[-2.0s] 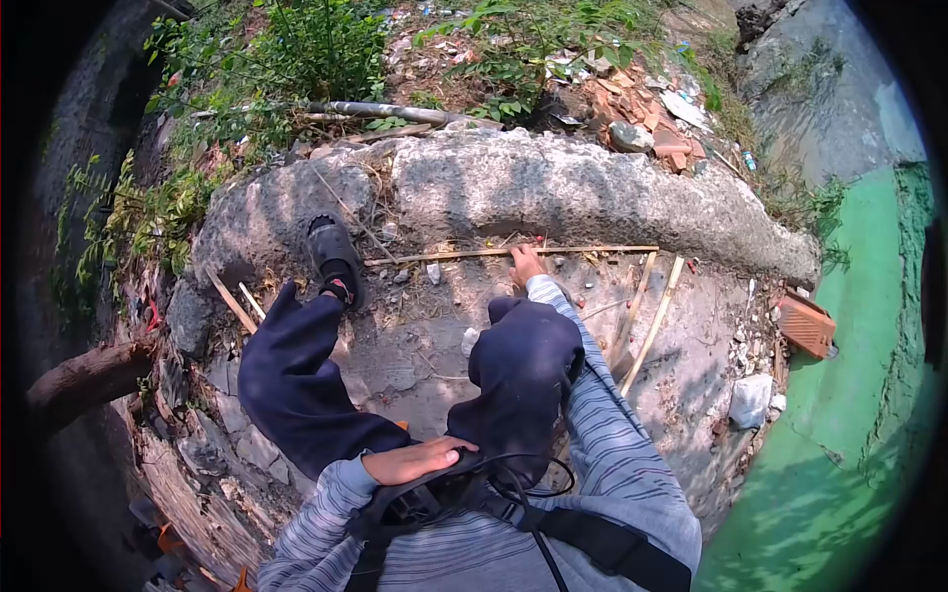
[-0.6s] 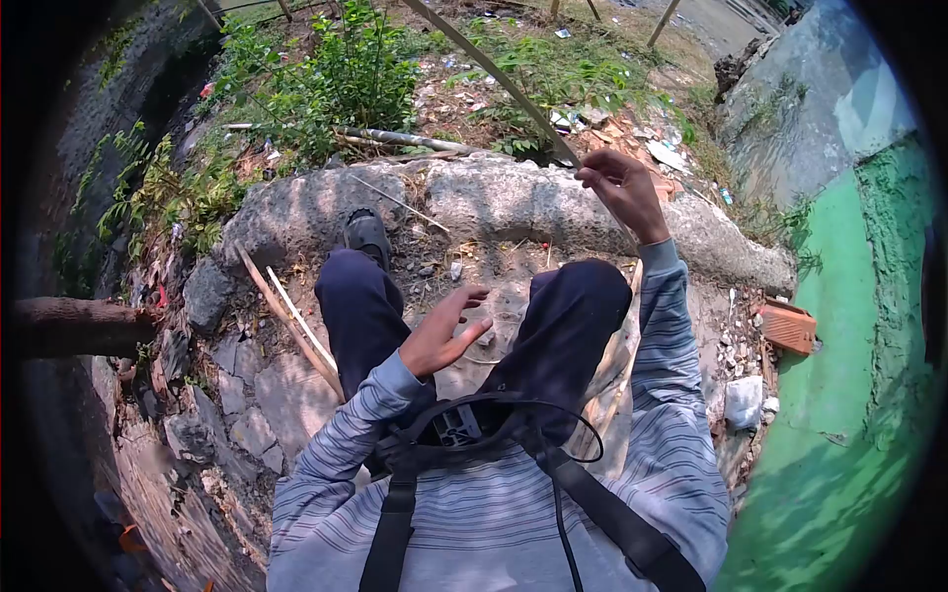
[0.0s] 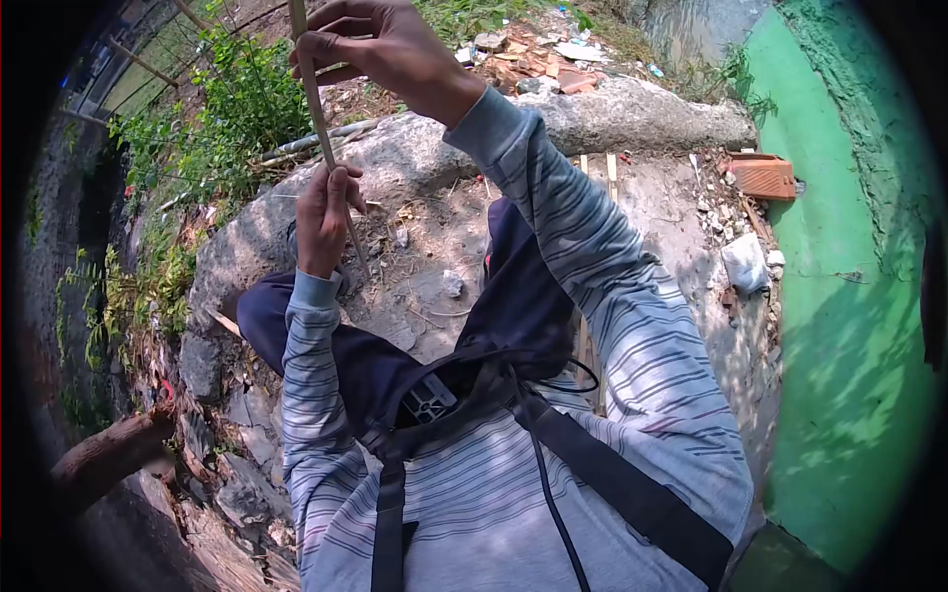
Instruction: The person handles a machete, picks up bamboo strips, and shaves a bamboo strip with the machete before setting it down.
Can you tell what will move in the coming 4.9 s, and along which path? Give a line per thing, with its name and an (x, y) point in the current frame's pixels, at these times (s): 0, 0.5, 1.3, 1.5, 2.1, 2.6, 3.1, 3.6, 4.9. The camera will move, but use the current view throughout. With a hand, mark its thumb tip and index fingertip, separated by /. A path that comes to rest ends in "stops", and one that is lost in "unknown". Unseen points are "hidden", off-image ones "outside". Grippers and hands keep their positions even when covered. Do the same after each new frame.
long thin bamboo strip: (310, 81) (367, 97) (385, 103) (382, 100) (397, 96) (326, 173) (399, 220) (377, 237) (373, 318)
machete with dark handle: (585, 352) (585, 352) (603, 278) (620, 272) (633, 138) (279, 250) (311, 264) (319, 234) (365, 224)
left hand: (340, 172)/(356, 172) (354, 180)/(366, 196) (362, 188)/(374, 204) (362, 178)/(373, 194) (338, 255)/(367, 268) (325, 316)/(347, 318) (377, 301)/(393, 306) (371, 309)/(357, 284) (356, 367)/(374, 355)
right hand: (316, 40)/(307, 33) (592, 292)/(606, 290) (560, 338)/(575, 340) (576, 319)/(574, 328) (661, 194)/(634, 203) (412, 264)/(441, 251) (409, 293)/(415, 283) (394, 282)/(403, 275) (410, 256)/(414, 263)

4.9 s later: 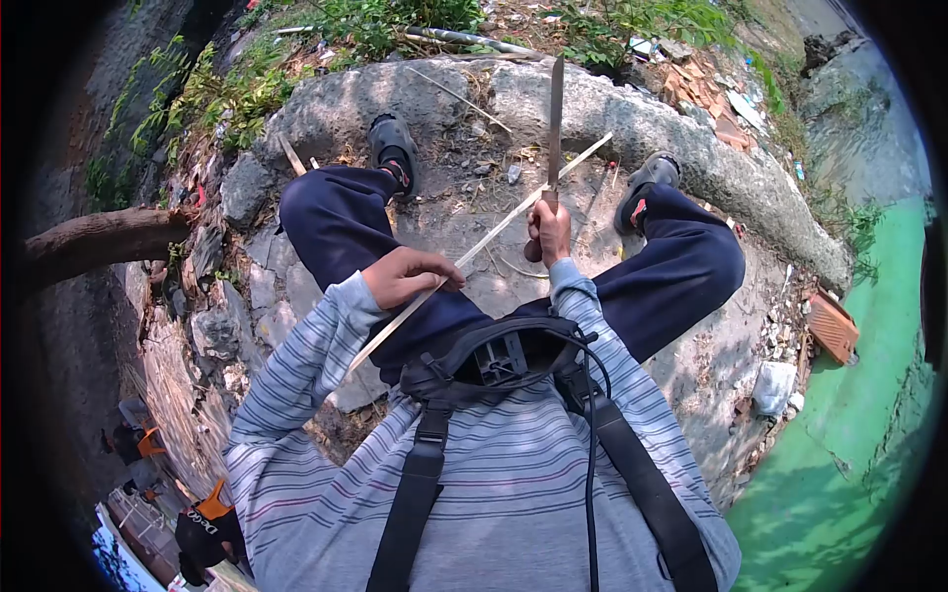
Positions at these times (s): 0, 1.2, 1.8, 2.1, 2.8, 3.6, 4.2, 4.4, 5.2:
long thin bamboo strip: (481, 244) (441, 235) (417, 176) (439, 175) (456, 187) (463, 183) (451, 183) (457, 179) (437, 175)
machete with dark handle: (554, 155) (555, 158) (514, 135) (471, 134) (464, 143) (489, 136) (511, 126) (492, 127) (514, 126)
left hand: (435, 282)/(459, 280) (348, 334)/(398, 314) (247, 232)/(333, 233) (270, 229)/(360, 233) (295, 258)/(395, 261) (299, 252)/(404, 259) (287, 244)/(385, 251) (291, 238)/(391, 248) (275, 221)/(366, 237)
right hand: (535, 202)/(533, 210) (525, 174)/(518, 180) (506, 215)/(521, 232) (494, 218)/(506, 216) (503, 212)/(514, 217) (505, 214)/(518, 218) (507, 207)/(518, 213) stops

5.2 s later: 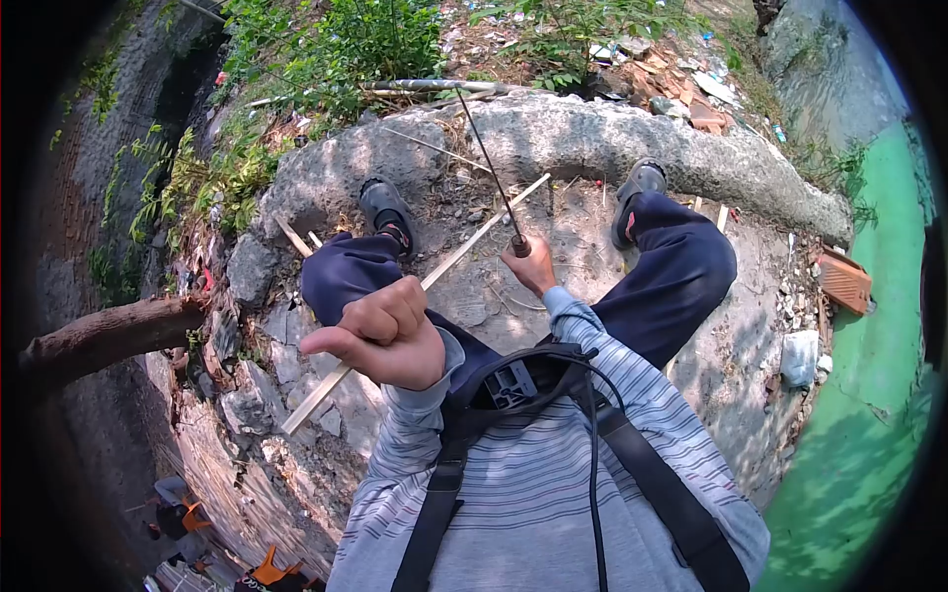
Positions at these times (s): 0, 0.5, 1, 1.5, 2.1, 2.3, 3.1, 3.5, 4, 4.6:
long thin bamboo strip: (431, 280) (428, 271) (443, 274) (449, 278) (413, 269) (387, 257) (361, 264) (364, 245) stops
machete with dark handle: (495, 178) (449, 202) (468, 186) (458, 184) (551, 190) (545, 169) (434, 208) (435, 207) (428, 215) (436, 210)
left hand: (300, 350)/(382, 344) (351, 351)/(380, 343) (365, 348)/(395, 347) (369, 354)/(402, 351) (298, 309)/(363, 328) (264, 270)/(320, 291) (260, 244)/(320, 194) (323, 186)/(340, 175) (331, 188)/(334, 194) (337, 171)/(340, 185)
right hand: (504, 252)/(515, 256) (500, 272)/(511, 267) (502, 269)/(518, 270) (502, 270)/(519, 269) (540, 267)/(548, 269) (572, 236)/(562, 272) (528, 263)/(532, 331) (545, 254)/(541, 332) (576, 277)/(538, 347) (552, 262)/(556, 343)

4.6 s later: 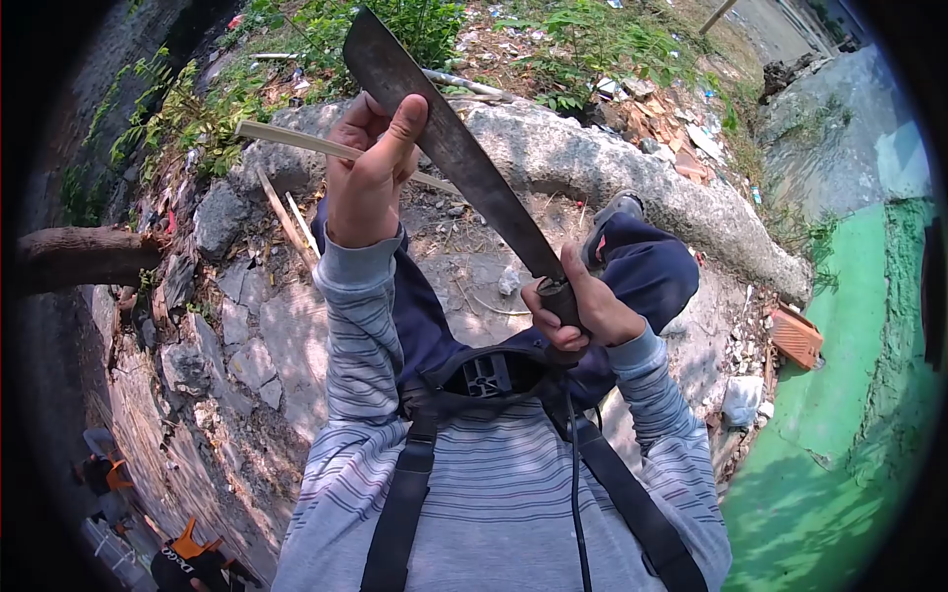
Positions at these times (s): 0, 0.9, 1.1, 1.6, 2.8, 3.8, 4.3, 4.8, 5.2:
long thin bamboo strip: (419, 176) (419, 168) (423, 173) (435, 173) (401, 186) (453, 227) (467, 223) (479, 229) (490, 232)
machete with dark handle: (471, 173) (488, 155) (488, 164) (489, 158) (468, 164) (464, 174) (453, 184) (429, 176) (459, 160)
left hand: (416, 99)/(410, 114) (402, 80)/(384, 103) (416, 82)/(397, 106) (437, 87)/(413, 104) (283, 192)/(358, 234) (377, 309)/(406, 301) (405, 311)/(419, 302) (421, 313)/(430, 304) (452, 327)/(444, 309)
right hand: (570, 242)/(555, 320) (591, 300)/(584, 263) (604, 305)/(566, 281) (571, 315)/(576, 321) (510, 258)/(529, 260) (497, 257)/(512, 259) (487, 272)/(500, 275) (489, 263)/(506, 265) (494, 246)/(512, 252)

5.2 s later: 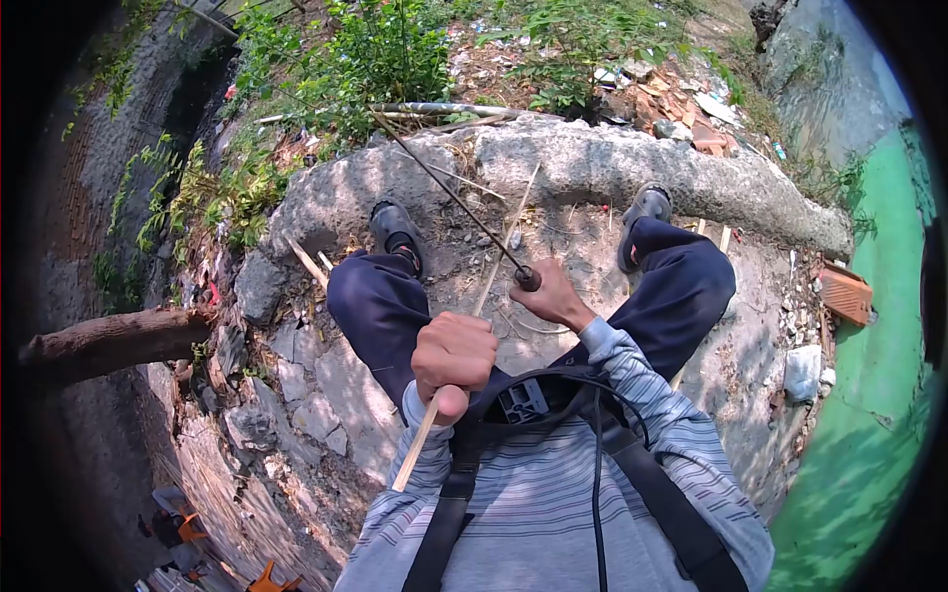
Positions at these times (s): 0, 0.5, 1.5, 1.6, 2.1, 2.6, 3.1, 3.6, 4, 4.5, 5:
long thin bamboo strip: (478, 308) (474, 306) (458, 294) (456, 295) (456, 302) (447, 298) (456, 303) (456, 297) (452, 295) (447, 294) (422, 256)
machete with dark handle: (462, 207) (447, 210) (440, 209) (442, 210) (457, 195) (449, 202) (475, 187) (483, 187) (484, 182) (481, 178) (477, 193)
left hand: (445, 416)/(455, 380) (438, 406)/(446, 376) (382, 423)/(452, 367) (377, 417)/(445, 364) (389, 414)/(453, 362) (384, 405)/(447, 357) (375, 411)/(443, 365) (373, 408)/(444, 364) (369, 407)/(439, 361) (353, 407)/(428, 363) (290, 283)/(372, 293)
right hand: (515, 286)/(534, 288) (506, 291)/(526, 288) (498, 286)/(517, 287) (499, 283)/(516, 283) (498, 269)/(516, 273) (499, 272)/(513, 274) (507, 256)/(523, 261) (507, 257)/(525, 262) (508, 244)/(524, 251) (511, 242)/(528, 248) (505, 280)/(522, 288)

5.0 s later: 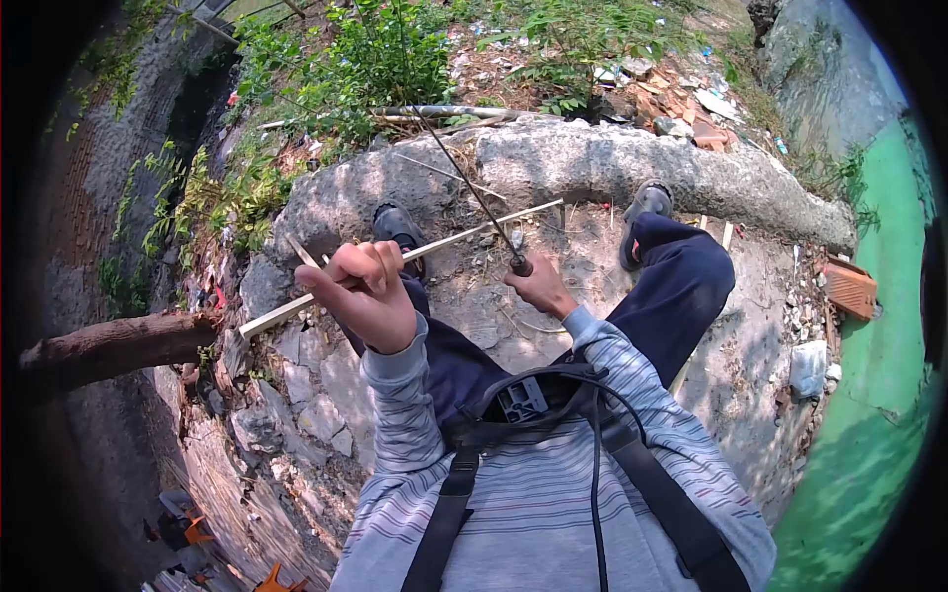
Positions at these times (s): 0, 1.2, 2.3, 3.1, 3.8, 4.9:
long thin bamboo strip: (415, 253) (447, 227) (449, 235) stops
machete with dark handle: (474, 192) (475, 199) (469, 209) (461, 205) (445, 204) (467, 201)
left hand: (288, 280)/(367, 290) (292, 282)/(375, 251) (291, 289)/(380, 258) (296, 303)/(386, 271) stops
right hand: (503, 278)/(521, 286) (527, 259)/(526, 256) (518, 282)/(511, 243) (517, 278)/(508, 246) (505, 281)/(495, 244) (516, 272)/(512, 239)

